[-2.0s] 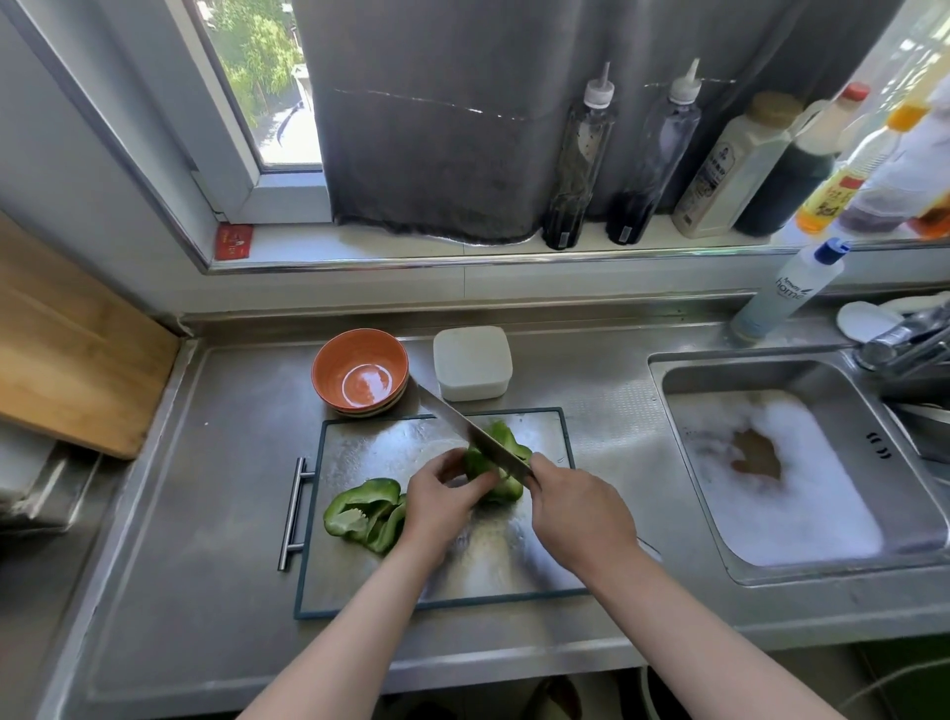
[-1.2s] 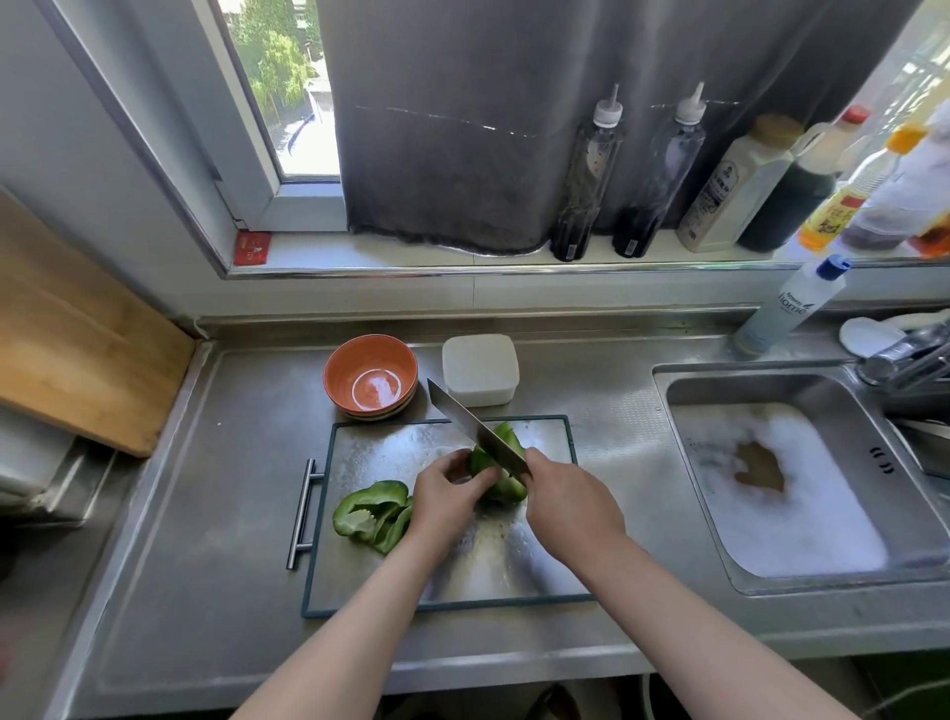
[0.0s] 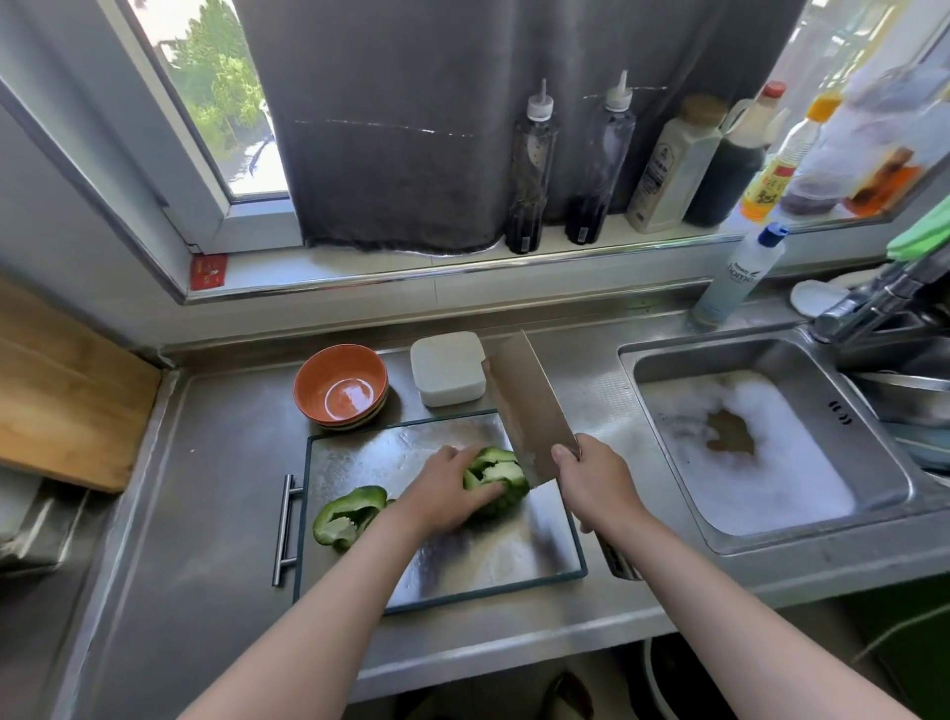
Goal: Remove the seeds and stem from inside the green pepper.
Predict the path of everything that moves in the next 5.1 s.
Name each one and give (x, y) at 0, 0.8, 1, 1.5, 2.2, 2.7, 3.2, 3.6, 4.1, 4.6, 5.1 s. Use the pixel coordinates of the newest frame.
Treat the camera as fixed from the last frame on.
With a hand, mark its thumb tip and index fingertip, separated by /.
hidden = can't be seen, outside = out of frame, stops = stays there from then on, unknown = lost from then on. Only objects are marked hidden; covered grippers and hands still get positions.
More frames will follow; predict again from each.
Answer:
steel cleaver: (537, 423) (531, 449) (534, 447) (541, 447) (532, 444) (557, 466) (565, 480) (565, 485) (571, 488) (569, 485) (496, 442)
green pepper piece: (496, 480) (483, 463) (488, 461) (496, 457) (491, 460) (498, 458) (502, 461) (501, 463) (501, 464) (495, 468) (463, 481)
left hand: (501, 483)/(482, 440) (448, 509)/(458, 490) (468, 445)/(461, 457) (470, 450)/(464, 453) (471, 451)/(469, 455) (468, 453)/(469, 451) (485, 451)/(476, 457) (487, 450)/(479, 459) (486, 448)/(479, 457) (485, 457)/(476, 464) (462, 477)/(441, 475)
right hand: (563, 446)/(560, 467) (567, 469)/(569, 487) (571, 466)/(573, 484) (578, 469)/(582, 485) (559, 472)/(557, 486) (591, 493)/(587, 505) (598, 502)/(598, 512) (597, 505)/(595, 518) (604, 519)/(597, 527) (601, 501)/(602, 517) (528, 467)/(523, 450)

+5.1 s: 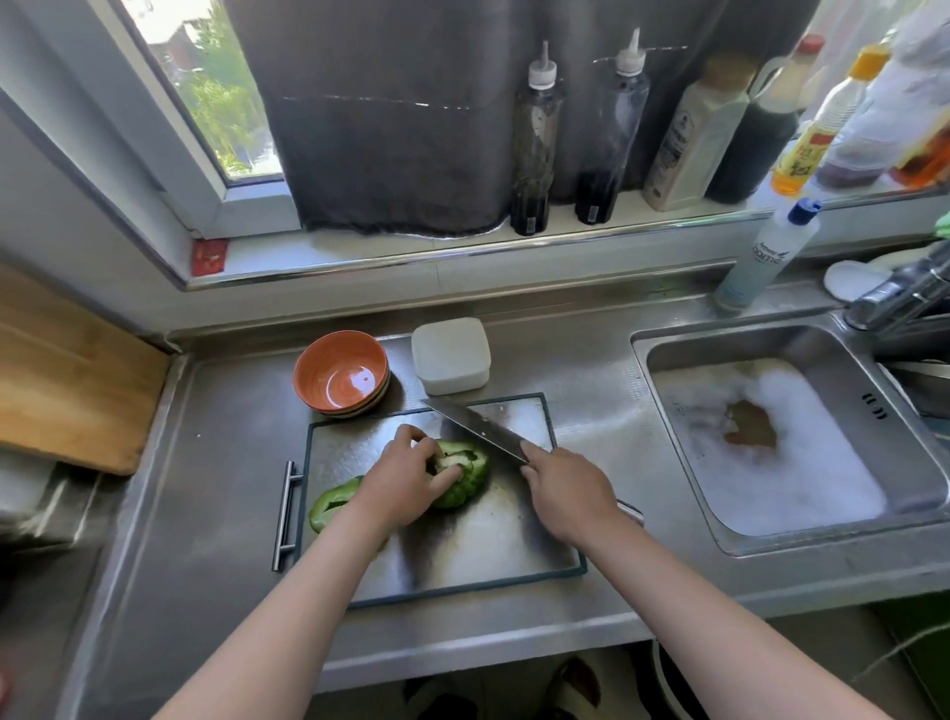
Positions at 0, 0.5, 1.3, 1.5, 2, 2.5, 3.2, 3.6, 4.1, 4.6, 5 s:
green pepper piece: (460, 474) (451, 483) (416, 460) (430, 445) (444, 437) (452, 433) (685, 495) (866, 622) (878, 649) (831, 587) (575, 485)
pepper stem and seed core: hidden hidden hidden hidden hidden hidden hidden (854, 616) (750, 690) (750, 690) hidden
left hand: (458, 470)/(438, 467) (439, 518)/(439, 481) (416, 490)/(411, 426) (434, 478)/(422, 409) (442, 450)/(444, 404) (447, 429)/(452, 397) (681, 491)/(685, 450) (867, 618)/(882, 578) (863, 634)/(898, 610) (814, 587)/(840, 544) (556, 492)/(571, 436)
right hand: (526, 462)/(522, 443) (531, 481)/(510, 463) (425, 476)/(437, 465) (436, 453)/(443, 461) (448, 439)/(434, 438) (452, 429)/(444, 427) (689, 495)/(693, 502) (944, 655)/(948, 677) (929, 719)/(899, 702) (881, 579)/(855, 573) (591, 469)/(591, 460)

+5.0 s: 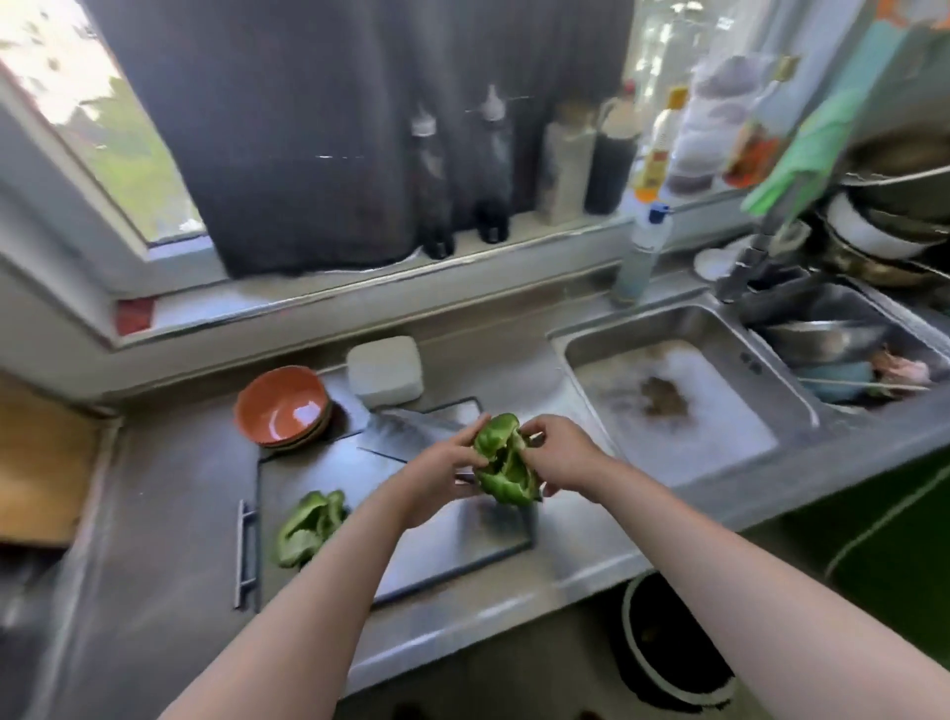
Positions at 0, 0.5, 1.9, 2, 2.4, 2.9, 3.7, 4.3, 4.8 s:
steel cleaver: (408, 436) (408, 436) (421, 443) (422, 443) (404, 415) (347, 454) (337, 454) (361, 465) (363, 464)
green pepper piece: (505, 460) (376, 487) (380, 479) (379, 476) (384, 467) (376, 469) (371, 469) (382, 467) (387, 464)
left hand: (486, 466)/(495, 419) (328, 470)/(345, 456) (373, 507)/(328, 460) (370, 501)/(327, 455) (367, 488)/(346, 451) (357, 488)/(335, 461) (352, 488)/(326, 466) (362, 492)/(335, 466) (363, 510)/(335, 481)
right hand: (516, 444)/(517, 438) (373, 462)/(370, 458) (482, 485)/(460, 450) (476, 484)/(462, 451) (445, 442)/(446, 461) (386, 474)/(389, 491) (388, 477)/(384, 479) (411, 486)/(408, 493) (394, 492)/(399, 501)

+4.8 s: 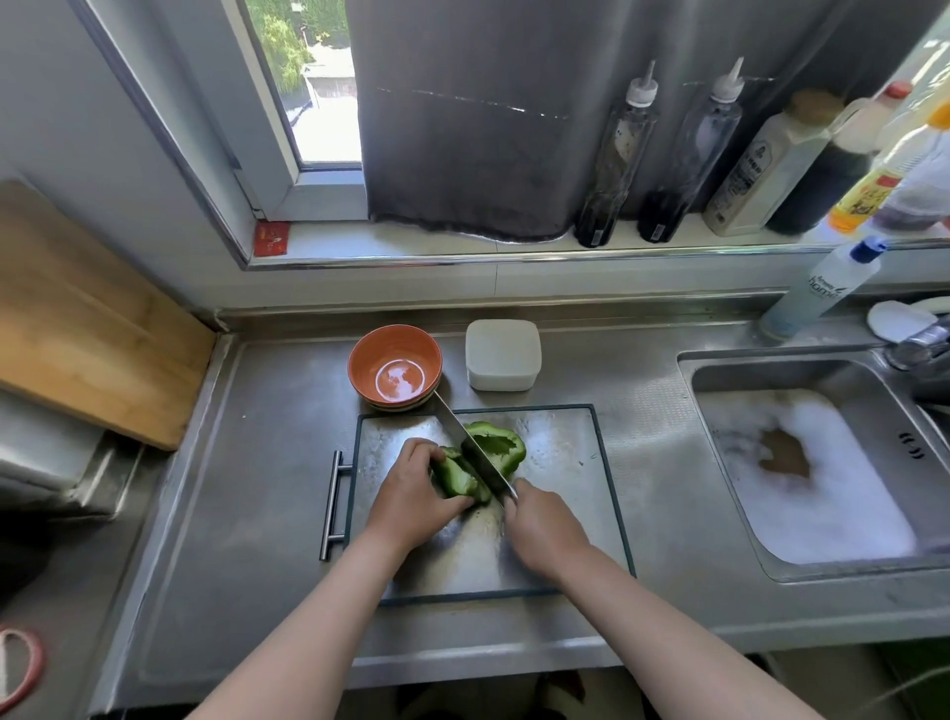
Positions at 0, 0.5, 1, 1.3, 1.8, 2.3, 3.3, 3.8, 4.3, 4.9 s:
steel cleaver: (481, 456) (486, 454) (413, 459) (407, 464) (420, 473) (417, 492) (418, 488) (402, 481) (468, 431) (593, 445)
green pepper piece: (490, 454) (509, 446) stops
green pepper piece: hidden (426, 502) (388, 513) (377, 525) (362, 531) (362, 539) (352, 533) (343, 540) (321, 560) (371, 506)
left hand: (470, 503)/(445, 464) (447, 529)/(433, 463) (413, 530)/(379, 485) (388, 528)/(382, 486) (404, 557)/(388, 481) (409, 549)/(384, 493) (408, 547)/(380, 502) (402, 553)/(376, 508) (407, 528)/(372, 456) (492, 438)/(493, 396)
right hand: (508, 495)/(509, 503) (519, 488)/(522, 509) (451, 497)/(459, 521) (441, 504)/(443, 528) (446, 516)/(446, 542) (447, 533)/(447, 559) (451, 532)/(453, 550) (426, 527)/(428, 544) (495, 478)/(504, 502) (596, 498)/(599, 493)

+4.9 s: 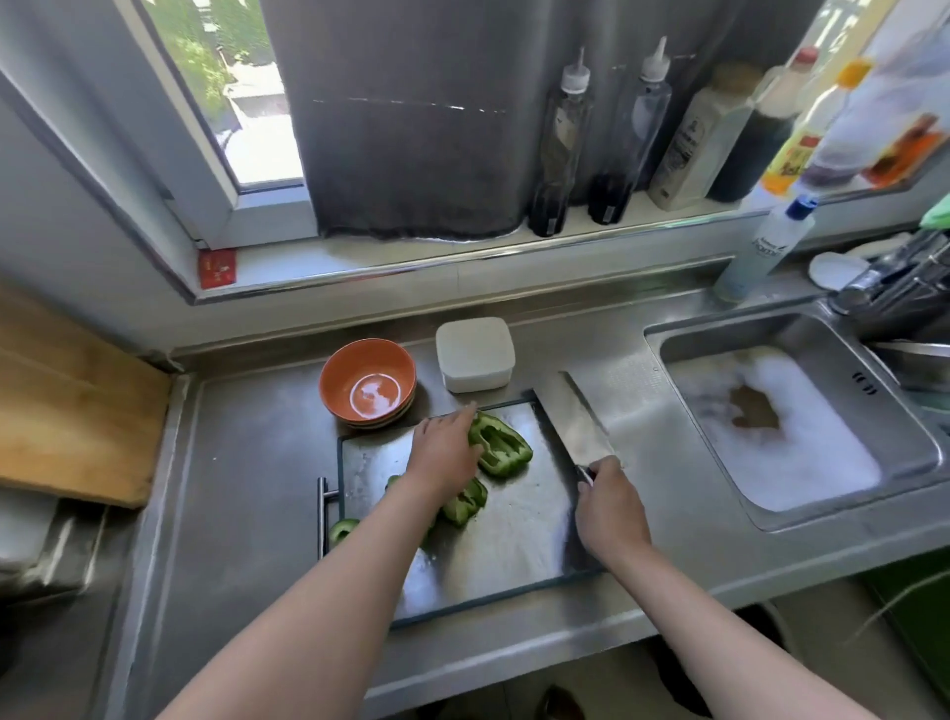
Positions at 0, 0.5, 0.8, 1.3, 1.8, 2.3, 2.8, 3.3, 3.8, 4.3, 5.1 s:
steel cleaver: (577, 430) (566, 434) (530, 419) stops
green pepper piece: (500, 445) (494, 435) (550, 425) (888, 546) outside outside outside outside outside outside outside
left hand: (478, 439)/(473, 397) (474, 415)/(481, 404) (531, 399)/(543, 390) (892, 542)/(874, 500) outside outside outside outside outside outside outside
right hand: (588, 482)/(591, 477) (557, 478)/(562, 468) (608, 397)/(595, 401) (911, 537)/(912, 540) outside outside outside outside outside outside outside

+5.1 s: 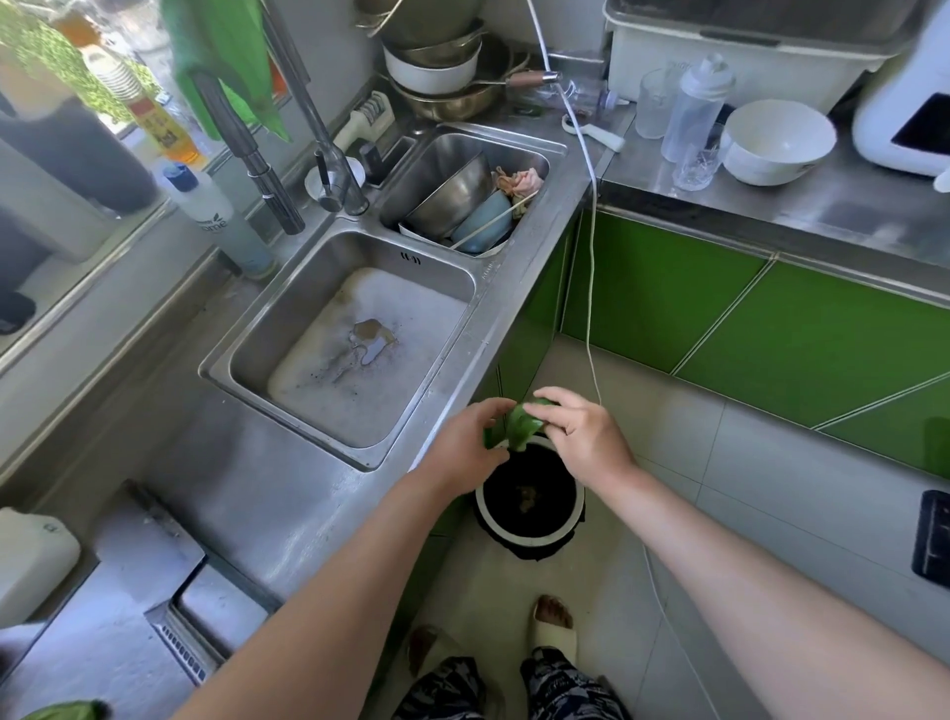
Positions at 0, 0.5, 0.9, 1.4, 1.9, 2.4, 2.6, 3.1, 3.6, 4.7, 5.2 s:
green pepper piece: (517, 426) (457, 375) (310, 307) (292, 264) (310, 288) (322, 280) (311, 270) (301, 271) (300, 271) (304, 269) (287, 263)
left hand: (506, 454)/(513, 403) (443, 363)/(452, 362) (295, 306)/(302, 307) (278, 268)/(286, 254) (299, 291)/(310, 286) (293, 277)/(300, 274) (308, 269)/(293, 237) (308, 281)/(289, 258) (276, 263)/(280, 259) (285, 263)/(285, 250) (287, 282)/(271, 252)
right hand: (556, 427)/(533, 408) (477, 337)/(486, 367) (337, 252)/(335, 263) (317, 181)/(308, 177) (318, 285)/(309, 279) (329, 262)/(316, 263) (315, 259)/(302, 248) (315, 260)/(294, 251) (325, 265)/(306, 266) (327, 254)/(323, 252) (301, 269)/(300, 258)

